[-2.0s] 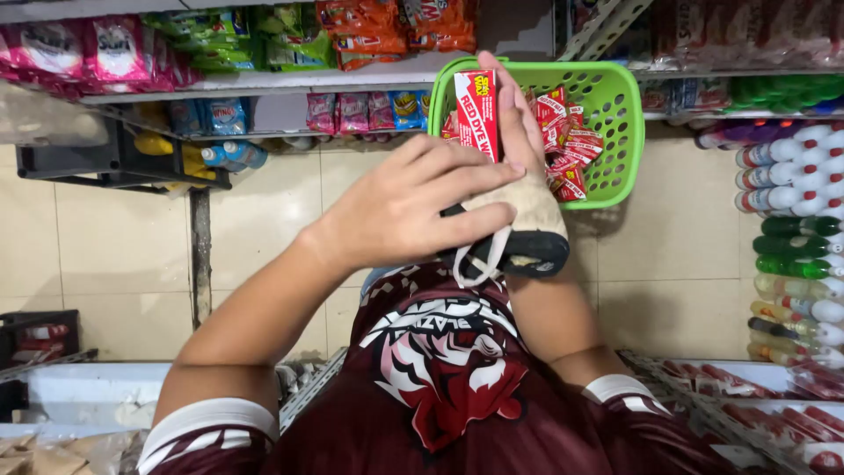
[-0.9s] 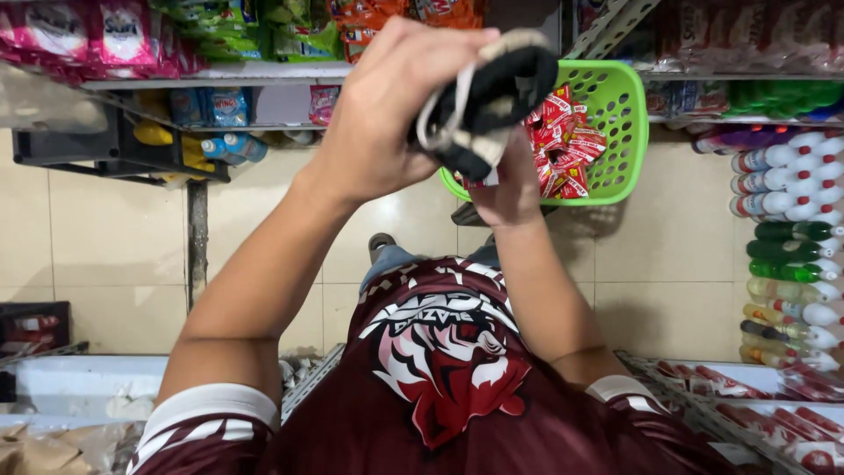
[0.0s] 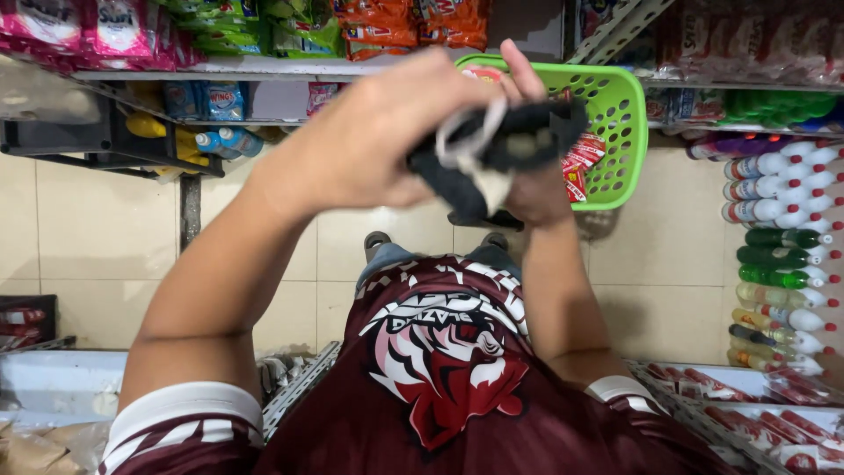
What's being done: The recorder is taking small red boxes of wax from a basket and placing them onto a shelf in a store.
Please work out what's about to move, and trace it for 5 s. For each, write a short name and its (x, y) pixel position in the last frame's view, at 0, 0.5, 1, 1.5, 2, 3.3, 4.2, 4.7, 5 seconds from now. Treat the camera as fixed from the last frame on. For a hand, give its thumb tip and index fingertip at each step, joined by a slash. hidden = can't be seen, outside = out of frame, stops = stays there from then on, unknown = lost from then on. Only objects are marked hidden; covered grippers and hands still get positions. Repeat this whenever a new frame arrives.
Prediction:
beige oven mitt with black trim: (498, 153) (503, 183) (424, 31) (437, 55) (543, 177) (502, 103) (494, 161) (408, 101) (401, 90)
small red wax box: (483, 82) (482, 94) (479, 126) (510, 124) (509, 86) hidden (513, 62) (515, 37) (475, 74)
left hand: (468, 167)/(497, 101) (468, 188)/(511, 135) (434, 58)/outside (463, 101)/outside (515, 175)/(522, 168) (488, 113)/(505, 66) (488, 185)/(500, 119) (404, 111)/(434, 83) (378, 78)/(435, 58)
right hand: (454, 161)/(509, 48) (502, 114)/(520, 43) (455, 188)/(523, 71) (545, 90)/(511, 75) (532, 99)/(499, 75) (498, 87)/(476, 72) (556, 48)/(507, 58) (515, 83)/outside (468, 120)/(500, 98)

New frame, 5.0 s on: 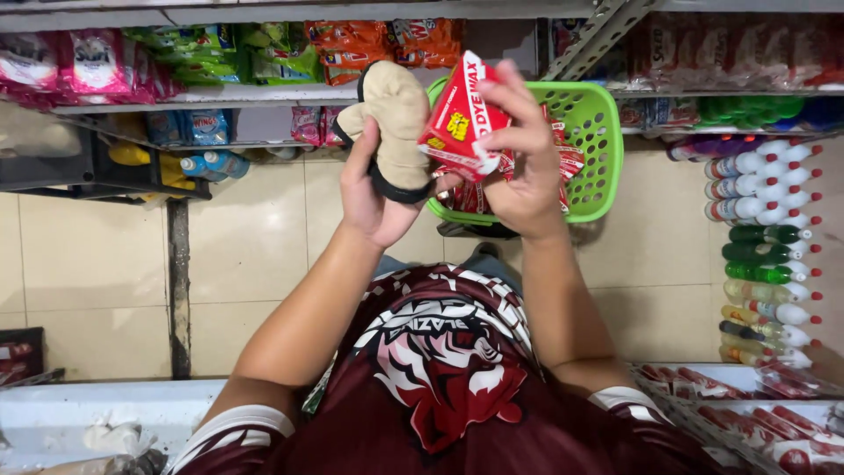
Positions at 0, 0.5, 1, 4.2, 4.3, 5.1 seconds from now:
beige oven mitt with black trim: (393, 129) (394, 139) (378, 78) hidden hidden (445, 169)
small red wax box: (464, 116) (462, 119) (461, 42) outside outside hidden
left hand: (370, 119)/(425, 99) (369, 128)/(418, 112) (354, 83)/(394, 48) unknown
right hand: (458, 157)/(489, 139) (437, 182)/(486, 121) (468, 113)/(487, 25) outside outside (549, 167)/(554, 164)

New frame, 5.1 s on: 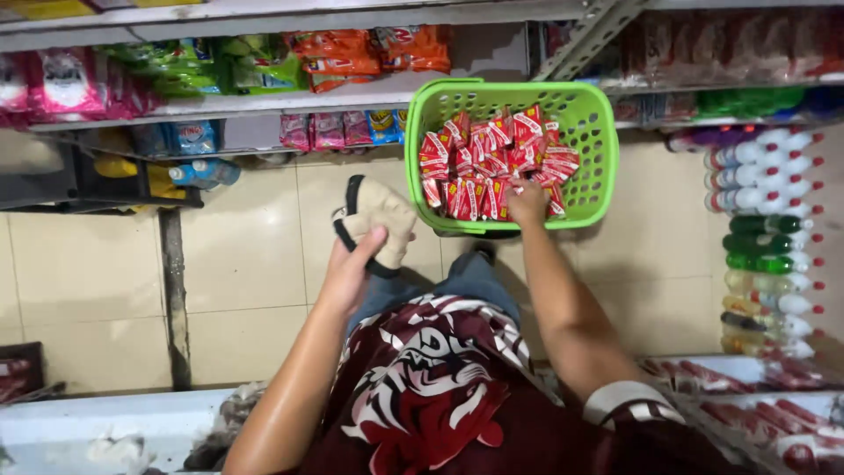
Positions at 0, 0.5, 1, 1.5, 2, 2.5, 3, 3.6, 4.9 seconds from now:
beige oven mitt with black trim: (376, 222) (367, 211) (377, 197) (379, 173) (452, 228) (412, 190) (452, 218) (447, 216) (410, 262)
small red wax box: hidden (529, 174) (542, 169) (482, 167) (431, 144) (434, 229) (416, 232) (420, 233) (417, 179)
left hand: (385, 225)/(382, 210) (378, 211)/(372, 208) (388, 200)/(383, 197) (393, 189)/(388, 175) (478, 235)/(456, 189) (440, 212)/(407, 158) (419, 210)/(430, 184) (420, 219)/(429, 189) (417, 271)/(405, 237)
right hand: (508, 186)/(514, 182) (507, 203)/(516, 182) (559, 157)/(558, 150) (535, 154)/(494, 137) (497, 181)/(462, 167) (470, 184)/(437, 167) (461, 192)/(434, 173) (462, 190)/(434, 172) (465, 194)/(430, 192)

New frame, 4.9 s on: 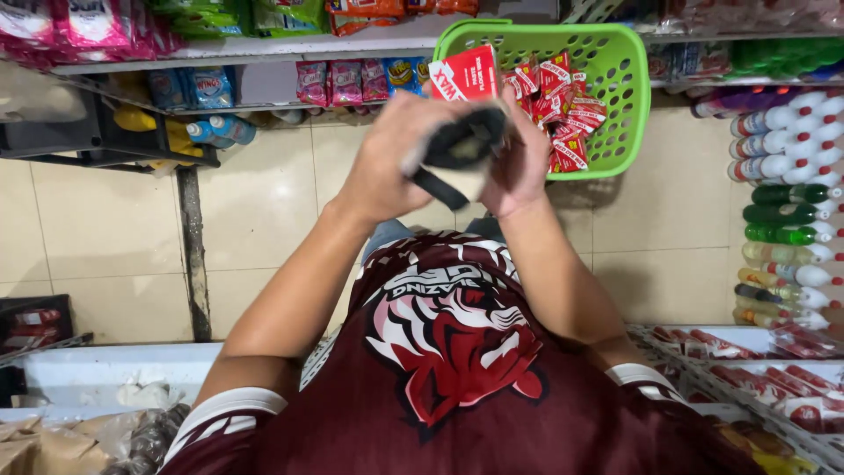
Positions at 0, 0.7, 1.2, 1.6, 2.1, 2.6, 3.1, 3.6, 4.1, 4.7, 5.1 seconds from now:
beige oven mitt with black trim: (462, 152) (500, 107) (477, 77) (498, 204) (483, 151) (419, 100) (483, 94) (498, 120) (502, 200) (484, 179) (393, 34)
small red wax box: (466, 79) (464, 129) (463, 159) (472, 108) (461, 90) (483, 126) (485, 155) (460, 172) (483, 111) (474, 103) (461, 132)
left hand: (466, 167)/(460, 118) (463, 133)/(493, 64) (460, 108)/(473, 40) (463, 195)/(492, 162) (465, 142)/(475, 116) (430, 131)/(416, 62) (461, 117)/(471, 56) (486, 130)/(493, 81) (481, 189)/(501, 163) (475, 185)/(483, 140) (422, 96)/(399, 18)
right hand: (513, 94)/(478, 93) (489, 98)/(462, 89) (492, 95)/(447, 86) (499, 68)/(446, 63) (492, 66)/(438, 64) (491, 90)/(466, 74) (508, 82)/(477, 61) (510, 98)/(479, 71) (527, 83)/(484, 50) (516, 81)/(460, 66) (474, 150)/(455, 76)

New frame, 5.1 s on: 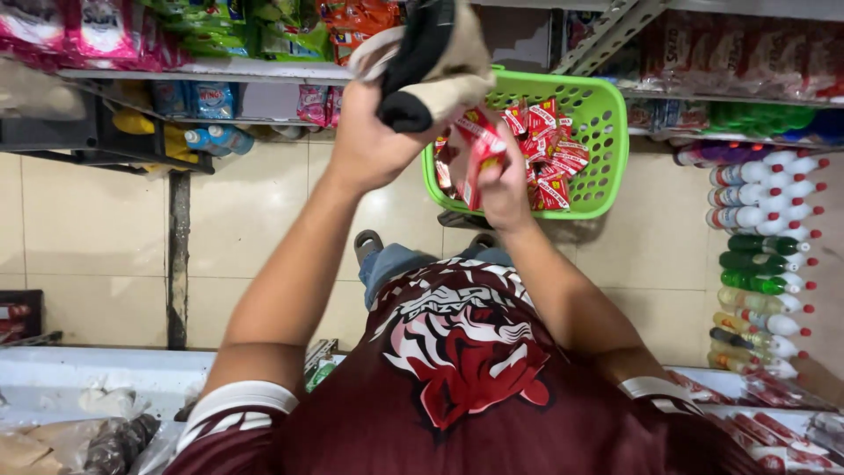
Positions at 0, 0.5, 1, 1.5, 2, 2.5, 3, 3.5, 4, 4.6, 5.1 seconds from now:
beige oven mitt with black trim: (429, 63) (502, 159) (510, 138) (504, 46) (540, 91) (539, 165) (530, 199) (523, 143) (466, 135) (535, 175) (521, 111)
small red wax box: (479, 156) (488, 153) (497, 150) (505, 147) (511, 168) (496, 101) (491, 115) (490, 88) (502, 81) (511, 100) (524, 110)
left hand: (450, 120)/(435, 50) (475, 179)/(507, 115) (479, 159)/(511, 93) (495, 90)/(498, 10) (518, 126)/(541, 47) (519, 148)/(533, 131) (510, 177)/(530, 166) (504, 126)/(520, 107) (484, 150)/(475, 101) (511, 160)/(537, 145) (520, 124)/(527, 74)
right hand: (492, 173)/(476, 104) (454, 169)/(466, 127) (464, 194)/(480, 159) (535, 140)/(514, 94) (513, 121)/(484, 105) (536, 97)/(488, 84) (541, 107)/(502, 99) (502, 107)/(513, 75) (536, 62)/(497, 79) (539, 84)/(495, 86) (563, 89)/(514, 90)

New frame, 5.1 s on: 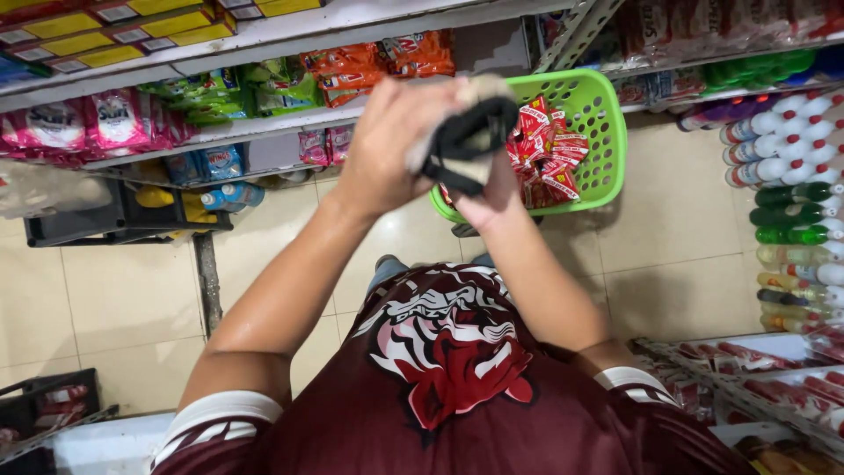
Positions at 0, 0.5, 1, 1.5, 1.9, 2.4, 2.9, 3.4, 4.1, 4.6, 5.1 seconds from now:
beige oven mitt with black trim: (467, 135) (441, 168) (508, 166) (497, 109) (531, 213) (501, 119) (510, 182) (455, 74) (536, 204) (542, 230) (433, 101)
small red wax box: (485, 123) (499, 134) (481, 108) (477, 175) (497, 127) (483, 178) (494, 112) (493, 142) (495, 130) (499, 135) (465, 167)
left hand: (469, 146)/(464, 100) (485, 163)/(449, 143) (488, 167)/(500, 137) (478, 130)/(494, 76) (498, 198)/(526, 176) (481, 134)/(498, 90) (495, 184)/(507, 148) (465, 109)/(447, 41) (509, 197)/(528, 170) (509, 210)/(532, 191) (447, 122)/(409, 44)
right hand: (515, 98)/(470, 108) (529, 95)/(489, 103) (521, 111)/(487, 97) (517, 124)/(490, 107) (527, 106)/(484, 75) (519, 109)/(490, 94) (525, 93)/(481, 65) (520, 114)/(475, 113) (521, 117)/(491, 91) (526, 112)/(484, 97) (458, 213)/(472, 121)

